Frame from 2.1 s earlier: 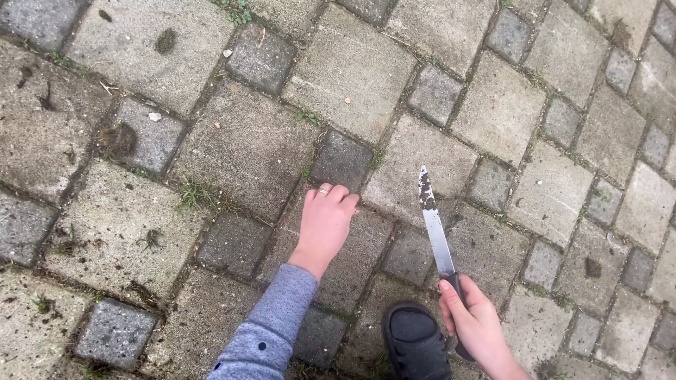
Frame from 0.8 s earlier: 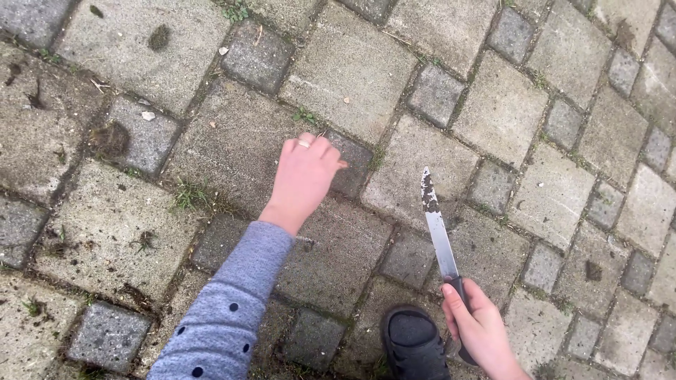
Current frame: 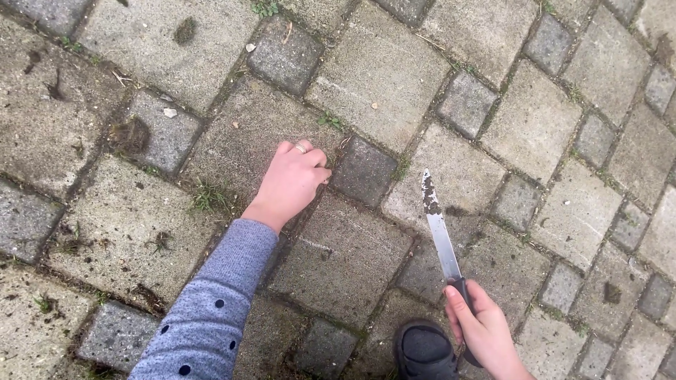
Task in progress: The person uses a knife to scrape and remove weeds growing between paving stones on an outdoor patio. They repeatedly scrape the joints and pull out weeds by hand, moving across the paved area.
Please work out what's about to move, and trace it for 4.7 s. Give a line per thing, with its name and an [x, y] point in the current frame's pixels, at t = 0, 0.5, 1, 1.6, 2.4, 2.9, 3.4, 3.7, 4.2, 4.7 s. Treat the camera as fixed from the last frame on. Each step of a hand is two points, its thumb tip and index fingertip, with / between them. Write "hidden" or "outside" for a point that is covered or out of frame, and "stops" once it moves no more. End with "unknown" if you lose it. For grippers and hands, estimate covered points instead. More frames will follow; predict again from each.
black-handled kitchen knife: [447, 260] [442, 259] [411, 246] [346, 307] [317, 218] [327, 235] [310, 218] [311, 216] [300, 218] [283, 235]
left hand: [320, 179]/[328, 177] [320, 155]/[328, 158] [278, 205]/[301, 191] [222, 234]/[214, 212] [220, 265]/[176, 214] [226, 273]/[179, 216] [216, 265]/[182, 206] [211, 266]/[180, 203] [180, 224]/[192, 194] [185, 239]/[179, 221]
right hand: [448, 293]/[449, 306] [441, 291]/[447, 309] [420, 271]/[422, 291] [356, 319]/[376, 334] [331, 227]/[352, 221] [334, 238]/[357, 252] [320, 228]/[342, 237] [317, 225]/[340, 229] [308, 226]/[329, 236] [289, 242]/[309, 262]

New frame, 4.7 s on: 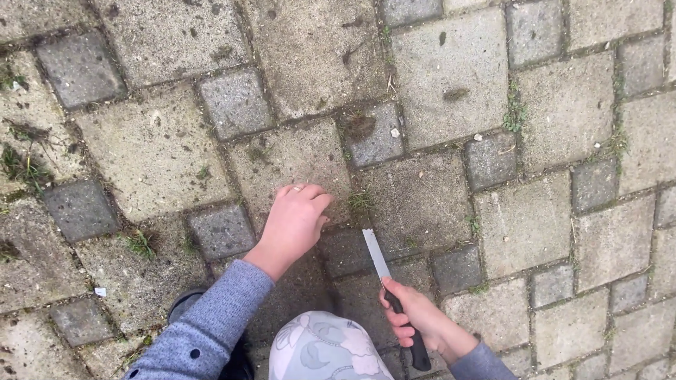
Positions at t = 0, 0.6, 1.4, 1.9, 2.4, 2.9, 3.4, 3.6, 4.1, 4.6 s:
black-handled kitchen knife: [382, 270] [389, 272] [424, 294] [417, 294] [413, 292] [420, 300] [424, 300] [427, 298] [409, 293] [403, 272]
tuft of grass weed: [359, 201] [359, 201] [354, 203] [351, 204] [358, 204] [360, 199] [361, 195] [361, 193] [285, 145] [272, 142]
left hand: [325, 218]/[332, 203] [338, 210]/[347, 189] [350, 202]/[360, 202] [357, 203]/[360, 195] [328, 196]/[336, 169] [348, 202]/[346, 215] [359, 202]/[347, 221] [357, 204]/[344, 220] [288, 163]/[283, 173] [302, 181]/[290, 138]
right hand: [382, 278]/[387, 306] [388, 279]/[389, 305] [421, 307]/[419, 329] [415, 309]/[415, 331] [414, 310]/[408, 322] [421, 317]/[415, 335] [423, 317]/[417, 335] [425, 317]/[421, 335] [412, 309]/[414, 313] [404, 284]/[417, 303]

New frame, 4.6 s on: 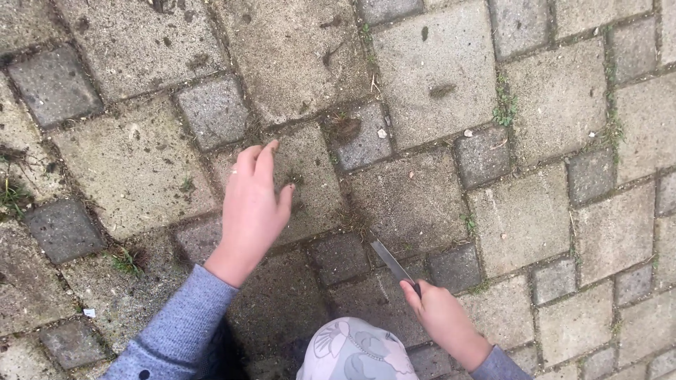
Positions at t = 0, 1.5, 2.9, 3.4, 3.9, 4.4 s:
black-handled kitchen knife: [399, 272] [437, 314] [398, 275] [399, 277] [438, 272] [431, 300]
left hand: [287, 185]/[272, 141] [345, 236]/[356, 232] [294, 206]/[317, 194] [296, 212]/[314, 203] [326, 221]/[346, 211] [348, 223]/[357, 222]
right hand: [400, 286]/[415, 304] [438, 329]/[445, 355] [394, 286]/[406, 290] [396, 290]/[410, 312] [436, 286]/[434, 312] [428, 315]/[431, 342]

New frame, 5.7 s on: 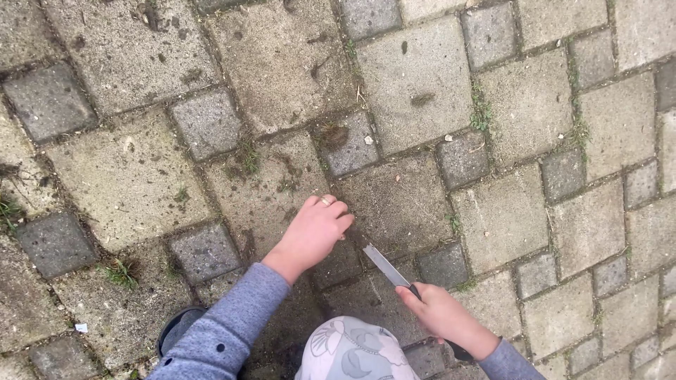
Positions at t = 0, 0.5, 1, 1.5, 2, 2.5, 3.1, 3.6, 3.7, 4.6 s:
black-handled kitchen knife: [399, 282] [421, 316] [425, 320] [416, 280] [362, 249] [390, 262] [371, 242] [394, 256] [394, 256] [389, 250]
left hand: [334, 234]/[351, 222] [344, 238]/[346, 240] [343, 236]/[346, 236] [302, 162]/[302, 160] [300, 175]/[300, 168] [327, 163]/[325, 161] [305, 155]/[299, 151] [352, 238]/[386, 216] [348, 237]/[384, 213] [295, 204]/[310, 164]
right hand: [396, 291]/[411, 311] [424, 332]/[437, 353] [428, 337]/[435, 352] [418, 300]/[424, 310] [366, 265]/[370, 274] [394, 281]/[393, 285] [374, 261]/[372, 273] [392, 268]/[391, 290] [394, 268]/[395, 292] [405, 282]/[406, 256]

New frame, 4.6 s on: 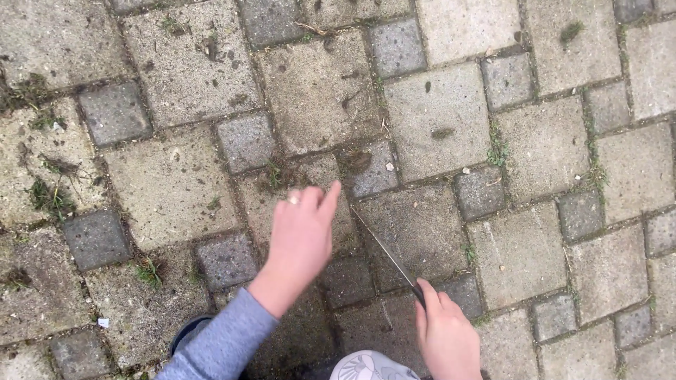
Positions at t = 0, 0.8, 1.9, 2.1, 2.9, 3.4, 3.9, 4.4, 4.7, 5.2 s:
black-handled kitchen knife: [402, 273] [418, 281] [505, 323] [503, 321] [501, 314] [508, 311] [490, 315] [490, 366] [472, 344] [425, 357]
left hand: [318, 219]/[335, 182] [342, 253]/[372, 216] [451, 258]/[451, 255] [456, 257]/[456, 253] [455, 254]/[456, 246] [451, 259]/[453, 252] [447, 261]/[449, 250] [468, 256]/[457, 237] [451, 226]/[449, 220] [431, 240]/[432, 238]
right hand: [417, 306]/[420, 280] [436, 317]/[435, 287] [518, 346]/[515, 341] [508, 336]/[510, 354] [508, 331]/[506, 345] [514, 323]/[512, 340] [492, 332]/[492, 335] outside [478, 364]/[472, 363] [429, 376]/outside

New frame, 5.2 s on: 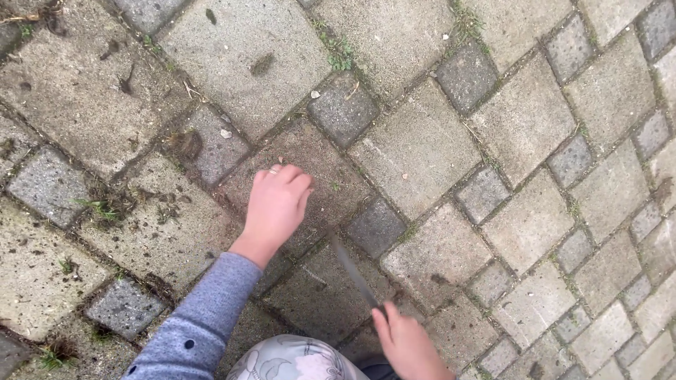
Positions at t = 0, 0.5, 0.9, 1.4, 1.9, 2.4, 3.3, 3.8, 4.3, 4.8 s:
black-handled kitchen knife: [368, 294] [415, 299] [431, 296] [391, 299] [424, 301] [411, 301] [443, 315] [431, 323] stops
left hand: [312, 188]/[315, 184] [342, 216]/[358, 216] [348, 189]/[364, 190] [382, 202]/[389, 194] [390, 211]/[393, 202] [391, 218]/[398, 210] [388, 233]/[425, 226] [400, 234]/[410, 234] [413, 217]/[438, 221] [405, 227]/[413, 232]
right hand: [373, 313]/[375, 317] [418, 320]/[418, 335] [431, 314]/[426, 329] [383, 309]/[380, 322] [423, 315]/[410, 334] [408, 316]/[405, 326] [439, 328]/[425, 347] [428, 337]/[414, 356] [430, 338]/[418, 355] [432, 338]/[421, 358]

